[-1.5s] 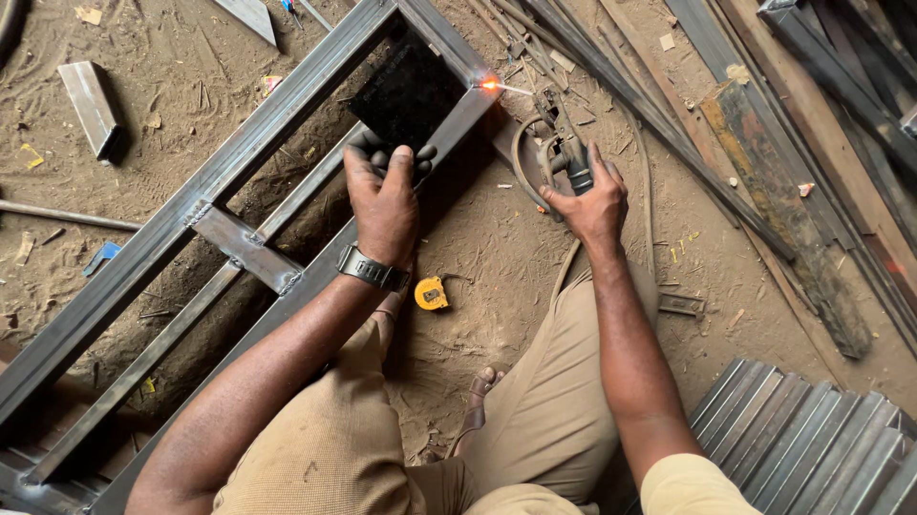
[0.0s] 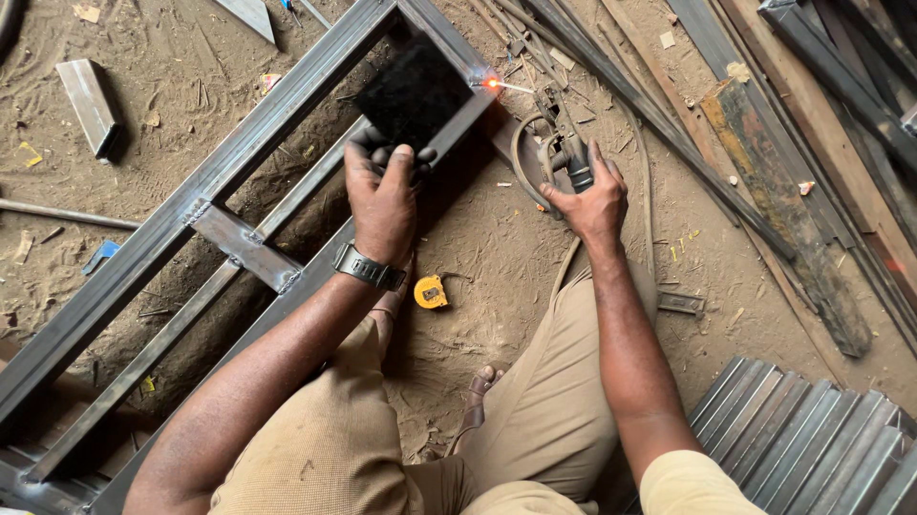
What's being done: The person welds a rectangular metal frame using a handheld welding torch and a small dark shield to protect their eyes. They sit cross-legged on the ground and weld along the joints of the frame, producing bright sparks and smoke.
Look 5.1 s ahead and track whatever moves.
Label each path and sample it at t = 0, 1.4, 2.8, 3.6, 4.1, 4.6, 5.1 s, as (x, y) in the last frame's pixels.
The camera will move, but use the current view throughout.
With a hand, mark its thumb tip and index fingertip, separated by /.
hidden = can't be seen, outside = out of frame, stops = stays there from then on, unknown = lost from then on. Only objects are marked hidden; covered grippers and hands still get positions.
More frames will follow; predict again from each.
dark rectangular welding glass: (413, 94) (436, 98) (432, 98) (518, 147) (414, 92) (393, 98) (499, 134)
welding torch (electrode holder with cable): (569, 143) (571, 144) (572, 144) (581, 162) (573, 143) (569, 142) (572, 150)
left hand: (404, 144)/(390, 130) (420, 152)/(406, 130) (417, 151)/(403, 132) (471, 184)/(470, 163) (407, 146)/(387, 132) (395, 149)/(375, 135) (460, 177)/(454, 150)

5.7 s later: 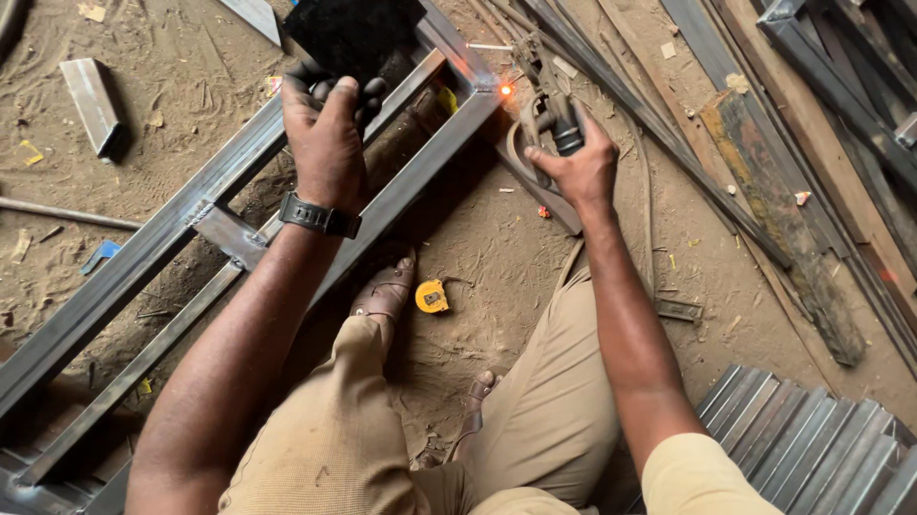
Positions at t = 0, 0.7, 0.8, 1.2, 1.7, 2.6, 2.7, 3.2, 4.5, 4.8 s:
dark rectangular welding glass: (352, 29) (357, 40) (381, 42) hidden hidden (458, 93) (457, 94) (413, 73) (462, 92) (461, 93)
welding torch (electrode holder with cable): (553, 103) (527, 102) (528, 103) (532, 113) (533, 113) (533, 113) (533, 113) (528, 95) (537, 114) (537, 113)
left hand: (346, 81)/(327, 63) (350, 99)/(332, 83) (366, 104)/(352, 86) (422, 135)/(417, 111) (429, 132)/(424, 114) (425, 137)/(419, 115) (424, 138)/(417, 115) (393, 125)/(380, 105) (426, 137)/(418, 113) (426, 138)/(418, 116)
right hand: (534, 148)/(562, 119) (501, 143)/(554, 94) (500, 143)/(554, 94) (502, 142)/(553, 94) (500, 140)/(537, 95) (501, 141)/(549, 93) (500, 141)/(550, 92) (503, 135)/(555, 87) (502, 142)/(554, 90) (504, 145)/(553, 93)

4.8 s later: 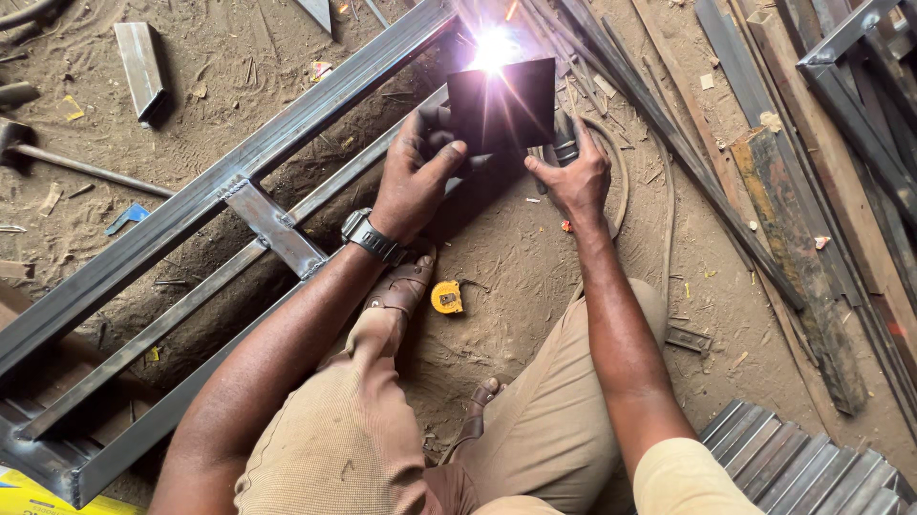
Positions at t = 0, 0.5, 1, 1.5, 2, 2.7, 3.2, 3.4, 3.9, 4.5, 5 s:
dark rectangular welding glass: (502, 107) (496, 109) (496, 109) (494, 106) (361, 14) outside (497, 36) (492, 35) (492, 42) (488, 40) outside
welding torch (electrode holder with cable): (565, 134) (561, 133) (561, 133) (559, 131) (559, 59) (536, 1) hidden hidden hidden hidden (538, 4)
left hand: (461, 147)/(456, 124) (458, 147)/(453, 125) (457, 150)/(451, 128) (456, 147)/(452, 123) (359, 64)/(339, 45) (342, 33)/(319, 16) (448, 85)/(442, 54) (446, 87)/(439, 54) (447, 90)/(438, 59) (445, 90)/(438, 61) (393, 58)/(380, 37)
right hand: (527, 161)/(582, 117) (527, 165)/(581, 119) (527, 163)/(580, 117) (527, 162)/(577, 115) (533, 103)/(577, 74) (500, 45)/outside (524, 13)/outside (526, 29)/outside (526, 30)/outside (518, 34)/outside (506, 50)/(557, 5)

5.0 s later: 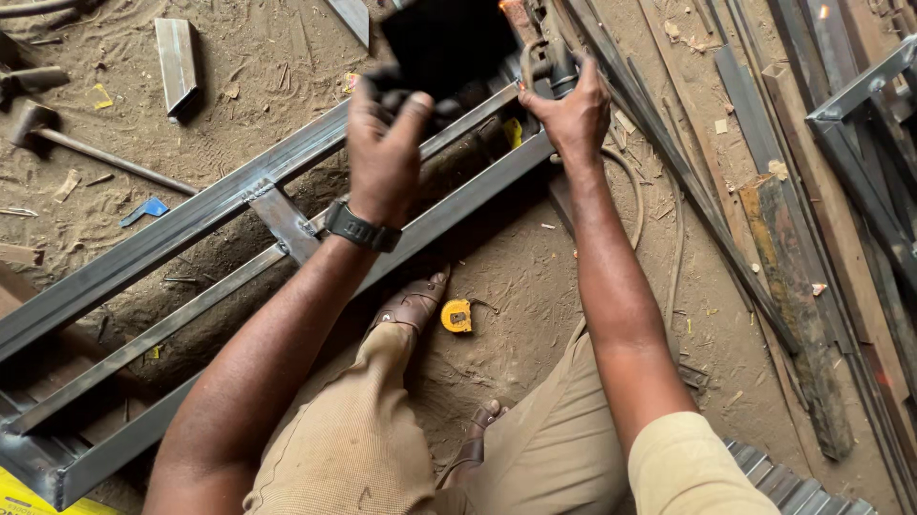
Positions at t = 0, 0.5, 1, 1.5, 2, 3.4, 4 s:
dark rectangular welding glass: (447, 42) (406, 30) (382, 34) (515, 89) (510, 85) stops
left hand: (422, 96)/(410, 75) (397, 87)/(376, 68) (379, 88)/(358, 69) (468, 132)/(463, 104) (463, 132)/(457, 104) stops
right hand: (523, 94)/(575, 57) (518, 86)/(564, 52) (517, 96)/(573, 56) (528, 90)/(574, 52) (533, 87)/(575, 59) (527, 88)/(571, 66) (526, 92)/(566, 74)

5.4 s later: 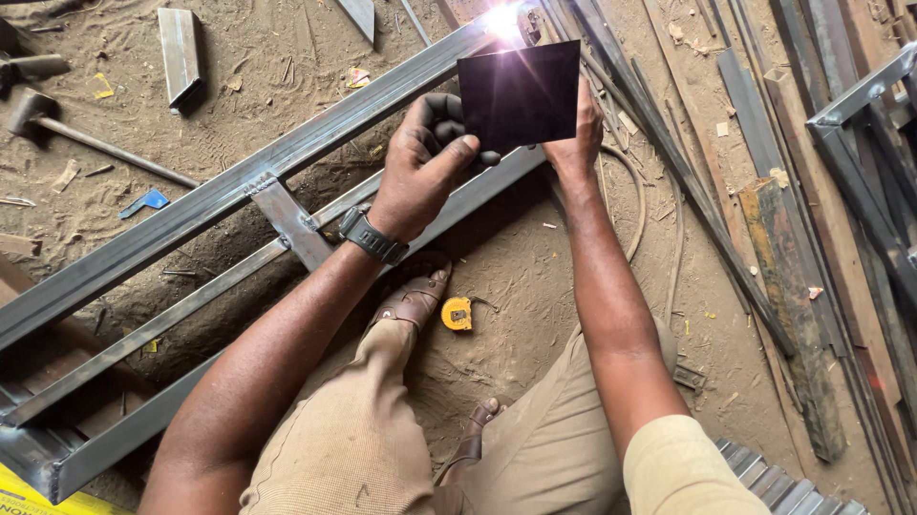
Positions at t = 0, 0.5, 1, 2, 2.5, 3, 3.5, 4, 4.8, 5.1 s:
dark rectangular welding glass: (519, 94) (512, 93) (510, 93) (449, 46) (424, 44) (502, 85) (395, 46) (231, 151) outside outside
welding torch (electrode holder with cable): (533, 29) hidden hidden (550, 81) (543, 83) (557, 75) (572, 65) (756, 204) (704, 199) (678, 197)
left hand: (473, 139)/(465, 113) (469, 139)/(461, 112) (467, 139)/(462, 113) (424, 105)/(409, 80) (404, 101)/(389, 80) (458, 128)/(450, 99) (368, 98)/(349, 72) (188, 182)/(164, 161) (147, 509)/(160, 502) outside/(151, 512)
right hand: (528, 98)/(566, 78) (524, 101)/(563, 76) (517, 112)/(561, 79) (518, 118)/(570, 84) (511, 118)/(563, 83) (509, 122)/(560, 78) (538, 104)/(588, 78) (730, 232)/(779, 228) (613, 319)/(617, 311) (650, 196)/(656, 184)

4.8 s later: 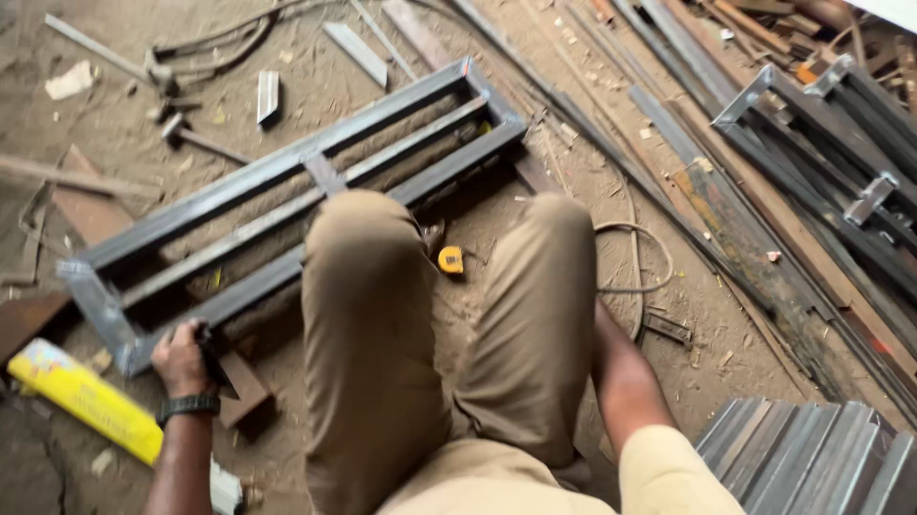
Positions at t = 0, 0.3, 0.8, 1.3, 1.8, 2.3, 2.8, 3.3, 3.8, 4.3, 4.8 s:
dark rectangular welding glass: (219, 373) (211, 366) hidden hidden hidden hidden hidden hidden (150, 210) (159, 214) (170, 224)
welding torch (electrode holder with cable): (600, 124) (569, 111) hidden hidden hidden hidden hidden hidden hidden hidden hidden
rectangular steel frame with crossbars: (330, 183) (330, 183) (352, 170) (358, 189) (357, 187) (358, 178) (355, 162) (330, 145) (341, 177) stops
left hand: (189, 321)/(198, 321) (202, 299)/(195, 302) (263, 327)/(243, 321) (270, 323)/(250, 307) (269, 314)/(247, 291) (260, 322)/(236, 294) (185, 208)/(159, 191) (161, 165)/(139, 142) (201, 201)/(182, 181) (210, 207)/(193, 183) (212, 211)/(196, 193)
right hand: (554, 235)/(561, 236) (548, 108)/(555, 105) (464, 196)/(445, 154) (465, 194)/(453, 180) (467, 199)/(449, 180) (475, 153)/(456, 139) (437, 96)/(441, 87) (423, 161)/(429, 130) (433, 190)/(446, 168) (455, 187)/(445, 168) (457, 195)/(443, 177)

